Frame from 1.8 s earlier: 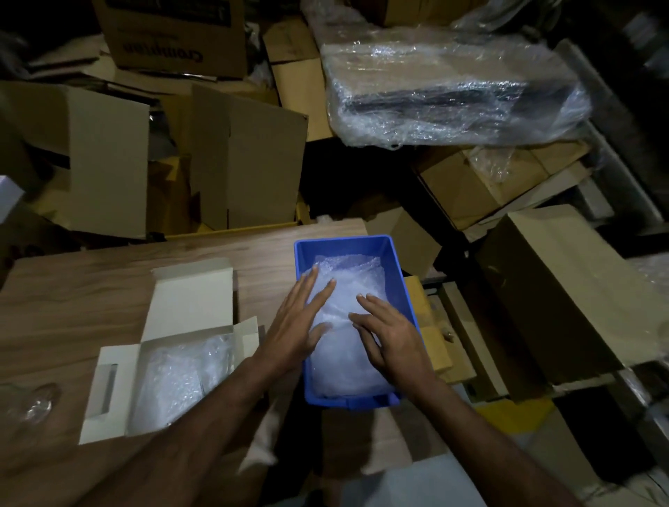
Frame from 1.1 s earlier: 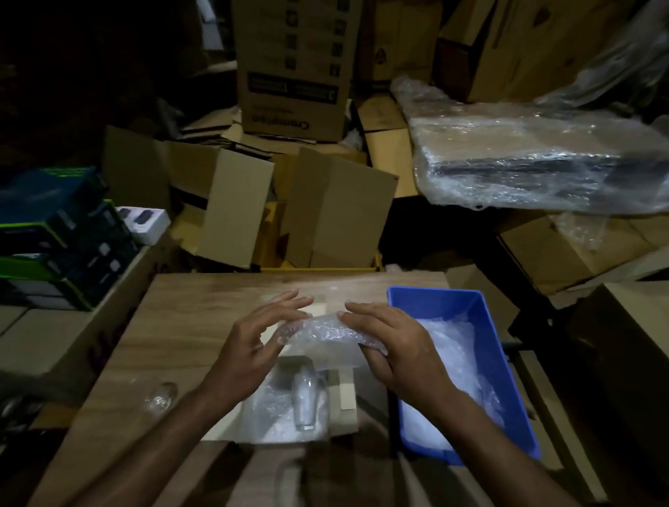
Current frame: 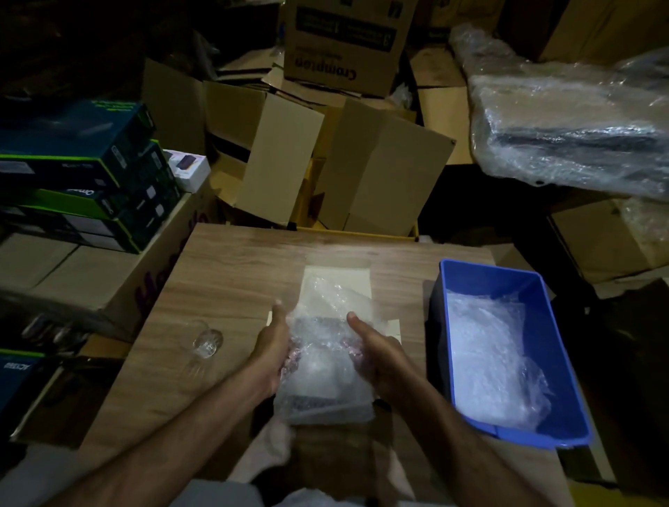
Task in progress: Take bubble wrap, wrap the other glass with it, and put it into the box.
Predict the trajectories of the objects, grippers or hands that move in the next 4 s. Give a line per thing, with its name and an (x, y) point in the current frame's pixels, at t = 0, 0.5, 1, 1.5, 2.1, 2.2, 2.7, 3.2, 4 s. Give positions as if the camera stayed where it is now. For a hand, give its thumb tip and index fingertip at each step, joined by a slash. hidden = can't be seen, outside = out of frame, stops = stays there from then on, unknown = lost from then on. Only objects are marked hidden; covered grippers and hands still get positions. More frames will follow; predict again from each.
bubble wrap sheet: (326, 350) (331, 350) (334, 324) (339, 328) (337, 332) (333, 334) (337, 338) (339, 362) (348, 350)
left hand: (282, 300)/(307, 330) (314, 347)/(314, 300) (322, 321)/(323, 300) (326, 349)/(320, 284) (311, 303)/(308, 305) (307, 310)/(294, 284) (315, 356)/(313, 315) (328, 341)/(330, 299) (324, 335)/(340, 328)
right hand: (342, 316)/(342, 338) (352, 340)/(358, 294) (370, 291)/(371, 307) (356, 337)/(367, 285) (358, 318)/(368, 296) (355, 335)/(378, 287) (361, 359)/(362, 315) (357, 339)/(361, 286) (360, 334)/(358, 300)

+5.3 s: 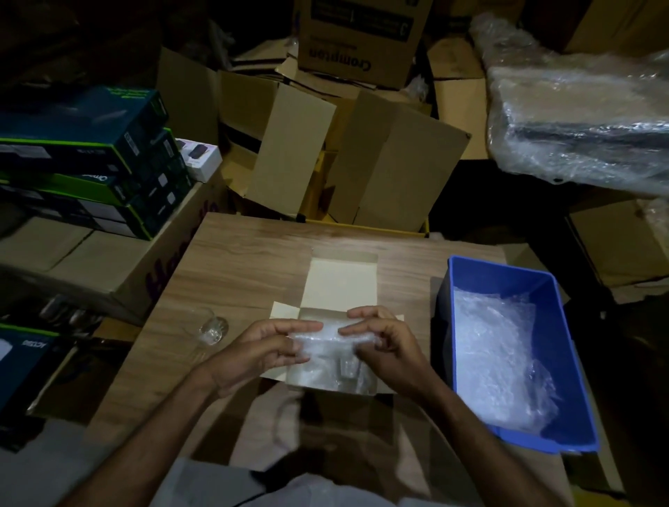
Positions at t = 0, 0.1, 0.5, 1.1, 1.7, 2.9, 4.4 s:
clear drinking glass: (207, 328) (207, 328) (207, 328) (188, 322) (204, 330) (313, 338) (326, 346)
bubble wrap sheet: (331, 337) (326, 333) (286, 326) (215, 305) (216, 313) (319, 335) (327, 345)
left hand: (305, 341)/(319, 330) (305, 337)/(313, 327) (270, 325)/(275, 315) (209, 337)/(186, 302) (224, 342)/(214, 292) (322, 355)/(321, 320) (323, 357)/(325, 340)
right hand: (358, 345)/(343, 333) (350, 343)/(342, 334) (300, 328)/(297, 313) (243, 310)/(234, 299) (220, 317)/(215, 304) (323, 338)/(334, 341) (354, 354)/(352, 321)

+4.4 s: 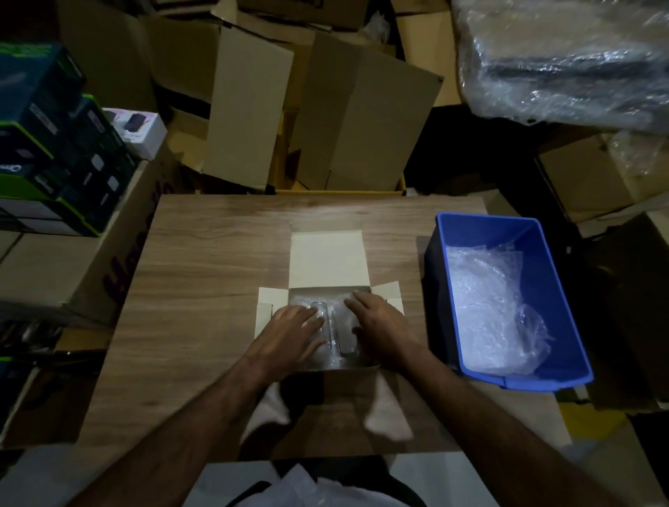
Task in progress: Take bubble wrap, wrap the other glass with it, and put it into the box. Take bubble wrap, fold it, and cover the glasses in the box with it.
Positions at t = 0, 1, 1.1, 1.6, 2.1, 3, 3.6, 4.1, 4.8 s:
clear drinking glass: (324, 326) (348, 322) (348, 322) (348, 322) (348, 322) hidden hidden hidden hidden
bubble wrap sheet: (493, 309) (493, 309) (493, 309) (490, 303) (513, 298) (345, 318) (321, 340) (325, 346) (333, 330)
left hand: (323, 338)/(321, 319) (469, 301)/(457, 271) (466, 296)/(462, 263) (471, 304)/(475, 261) (495, 274)/(511, 252) (306, 265)/(317, 268) (277, 281)/(286, 302) (268, 305)/(244, 260) (289, 342)/(276, 343)
right hand: (354, 329)/(347, 296) (485, 351)/(477, 309) (482, 337)/(469, 314) (510, 309)/(502, 298) (526, 305)/(536, 265) (384, 258)/(372, 276) (380, 302)/(393, 295) (379, 315)/(374, 298) (391, 302)/(395, 307)

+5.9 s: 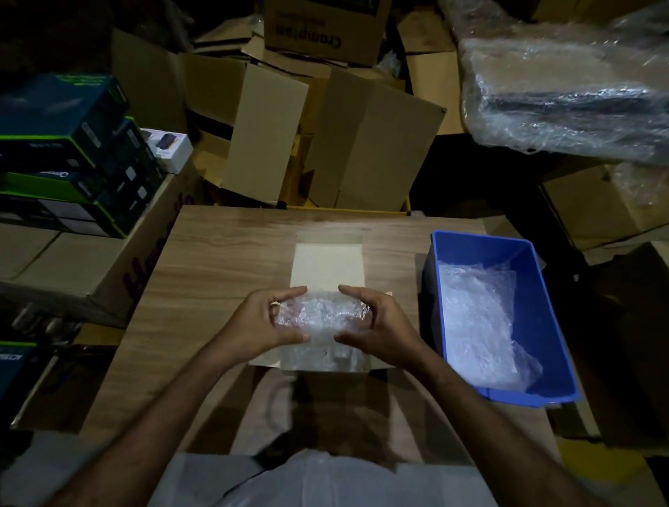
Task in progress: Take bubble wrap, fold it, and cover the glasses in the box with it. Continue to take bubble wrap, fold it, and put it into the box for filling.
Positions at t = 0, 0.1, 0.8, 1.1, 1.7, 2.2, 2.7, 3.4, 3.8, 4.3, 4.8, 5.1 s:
bubble wrap sheet: (324, 319) (323, 324) (328, 337) (326, 332) (322, 340) (326, 326) (326, 327) (326, 328) (326, 328) (336, 327) stops
left hand: (311, 337)/(310, 289) (309, 332)/(313, 304) (293, 311)/(311, 314) (304, 326)/(308, 310) (297, 335)/(305, 318) (316, 308)/(323, 310) (318, 329)/(321, 313) (322, 335)/(331, 303) (322, 329)/(321, 313) (330, 317)/(332, 294) (438, 313)/(433, 289) (464, 321)/(452, 292)
right hand: (338, 336)/(340, 289) (338, 328)/(337, 307) (350, 314)/(339, 315) (340, 327)/(345, 306) (336, 341)/(343, 331) (332, 349)/(326, 337) (323, 349)/(323, 347) (327, 351)/(329, 343) (326, 353)/(329, 343) (353, 333)/(360, 300) (471, 330)/(485, 302) (480, 370)/(472, 324)

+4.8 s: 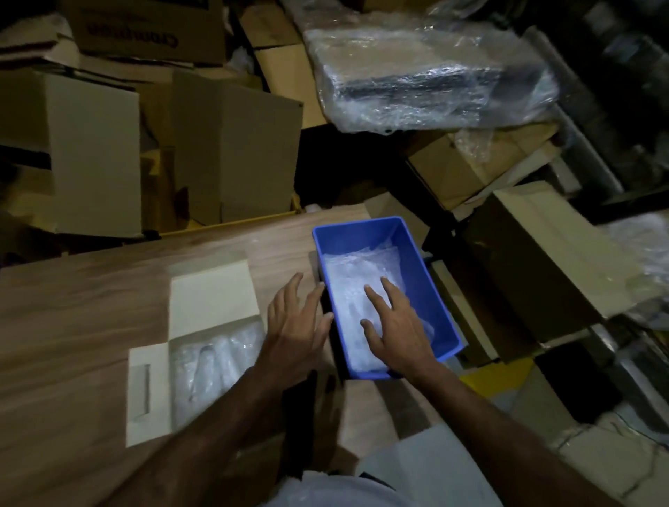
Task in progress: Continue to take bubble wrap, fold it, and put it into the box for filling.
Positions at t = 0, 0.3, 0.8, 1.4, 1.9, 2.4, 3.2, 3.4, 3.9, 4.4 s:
bubble wrap sheet: (362, 298) (362, 298) (375, 302) (384, 296) (278, 313) (202, 354) (171, 388) (164, 391) (172, 396) (171, 374)
left hand: (326, 315)/(318, 290) (357, 311)/(343, 284) (352, 309)/(349, 275) (354, 282)/(371, 257) (239, 289)/(248, 276) (160, 339)/(182, 356) (107, 369)/(86, 332) (134, 399)/(134, 357) (127, 421)/(125, 409) (173, 383)/(174, 363)
right hand: (363, 319)/(370, 287) (386, 350)/(370, 308) (383, 314)/(372, 305) (396, 300)/(396, 274) (315, 285)/(309, 280) (231, 327)/(250, 312) (238, 360)/(225, 333) (227, 379)/(225, 353) (213, 331)/(218, 336) (200, 353)/(206, 338)

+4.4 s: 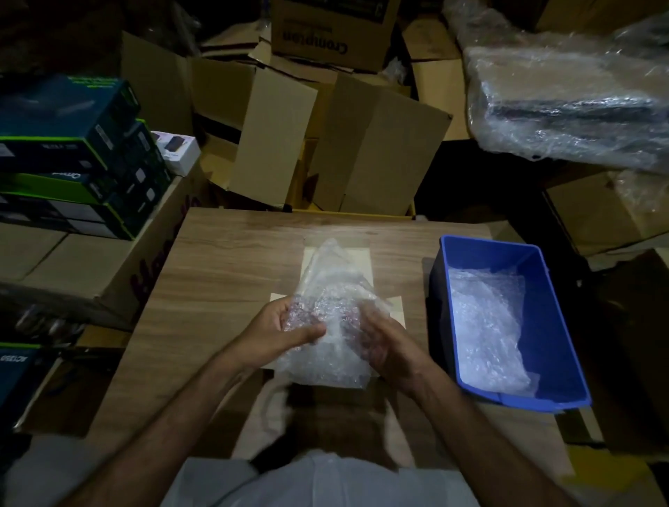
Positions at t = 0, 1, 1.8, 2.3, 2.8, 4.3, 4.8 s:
bubble wrap sheet: (329, 319) (336, 334) (323, 342) (349, 331) (368, 332) stops
left hand: (324, 327)/(322, 313) (307, 320)/(309, 313) (303, 331)/(313, 330) (332, 319)/(335, 313) (368, 314)/(368, 316) (347, 344)/(365, 325) (351, 338)/(363, 316)
right hand: (355, 310)/(346, 302) (356, 315)/(359, 314) (347, 346)/(341, 340) (363, 358)/(360, 341) (365, 373)/(365, 365) (358, 357)/(363, 337) (356, 362)/(361, 343)

